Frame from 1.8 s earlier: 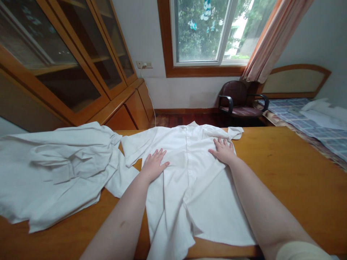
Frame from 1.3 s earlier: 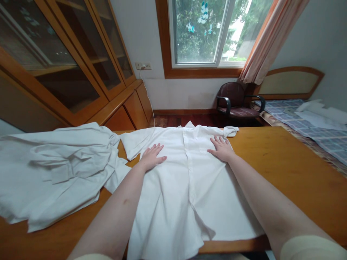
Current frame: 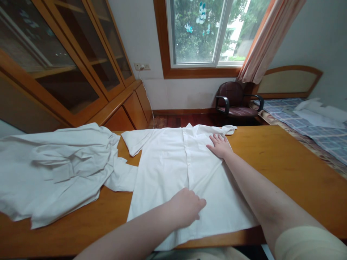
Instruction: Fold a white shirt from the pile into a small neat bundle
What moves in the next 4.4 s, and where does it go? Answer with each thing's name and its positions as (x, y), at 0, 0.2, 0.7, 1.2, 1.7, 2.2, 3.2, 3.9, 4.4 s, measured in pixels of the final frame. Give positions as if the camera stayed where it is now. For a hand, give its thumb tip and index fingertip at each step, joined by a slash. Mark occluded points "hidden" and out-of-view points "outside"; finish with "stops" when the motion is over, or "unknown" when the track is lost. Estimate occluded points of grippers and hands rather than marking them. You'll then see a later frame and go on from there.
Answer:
white button-up shirt: (189, 169) (188, 169) (188, 170) (189, 170) (189, 170) (189, 174) (191, 185) (189, 190) (189, 191)
left hand: (199, 219)/(198, 209) (200, 213)/(201, 215) (210, 196)/(214, 183) (221, 220)/(227, 200) (186, 157)/(183, 146) (186, 162)/(184, 150) (186, 172)/(185, 158) unknown

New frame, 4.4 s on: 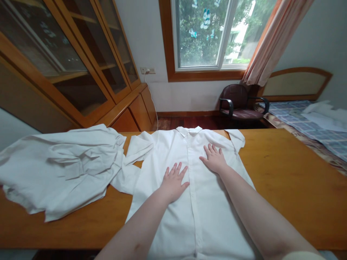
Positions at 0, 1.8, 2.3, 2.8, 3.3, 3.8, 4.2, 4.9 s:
left hand: (188, 183)/(186, 167) (195, 166)/(192, 154) unknown

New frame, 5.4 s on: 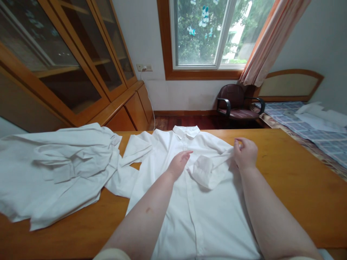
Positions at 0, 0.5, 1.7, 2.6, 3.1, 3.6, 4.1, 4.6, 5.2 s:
left hand: (190, 156)/(194, 154) (199, 168)/(201, 162) (192, 162)/(189, 151) (202, 171)/(202, 156) (203, 177)/(201, 157) (196, 172)/(196, 158) (183, 170)/(186, 165) (159, 164)/(155, 153) (208, 169)/(202, 151)
right hand: (235, 142)/(233, 141) (232, 144)/(229, 142) (231, 144)/(230, 146) (229, 147)/(229, 144) (234, 147)/(231, 144) (231, 148)/(229, 143) (235, 148)/(233, 143) (236, 147)/(234, 142) (232, 144)/(232, 142)

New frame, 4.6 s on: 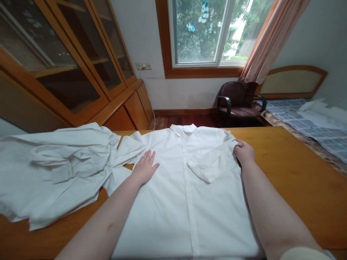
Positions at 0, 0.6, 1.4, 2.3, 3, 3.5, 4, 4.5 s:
left hand: (157, 164)/(154, 153) (207, 168)/(201, 151) (163, 165)/(167, 164) (151, 158)/(150, 153) (148, 159)/(149, 155) (148, 159)/(150, 155) (147, 159)/(150, 155) (149, 157)/(151, 156)
right hand: (236, 146)/(234, 141) (232, 143)/(232, 140) (235, 143)/(235, 145) (230, 148)/(227, 144) (232, 151)/(231, 151) (228, 148)/(227, 145) (236, 143)/(235, 146) (230, 147)/(229, 147)

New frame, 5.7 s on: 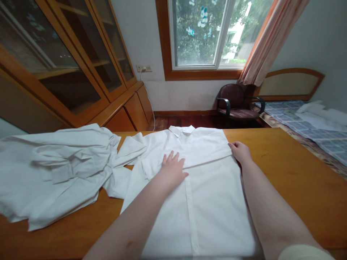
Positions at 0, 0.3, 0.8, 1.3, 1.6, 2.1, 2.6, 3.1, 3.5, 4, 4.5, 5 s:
white button-up shirt: (189, 194) (187, 194) (185, 192) (186, 189) stops
left hand: (187, 172)/(185, 160) (228, 177)/(222, 162) (232, 186)/(229, 172) (241, 179)/(236, 165) (241, 179)/(236, 165) (241, 180)/(238, 165) (241, 180)/(239, 164) (241, 180)/(240, 163) (241, 179)/(243, 165) (238, 175)/(232, 160) stops

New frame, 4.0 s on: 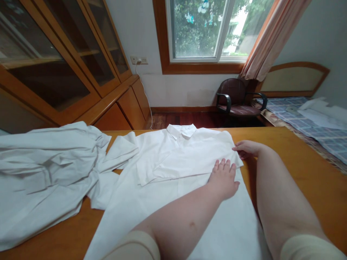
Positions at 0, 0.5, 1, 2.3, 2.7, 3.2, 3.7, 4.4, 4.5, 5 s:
right hand: (230, 150)/(234, 152) (233, 157)/(238, 159) (236, 155)/(242, 159) (224, 146)/(228, 142) (231, 135)/(233, 130) (221, 138)/(223, 133) (230, 135)/(232, 137) (232, 135)/(233, 138) stops

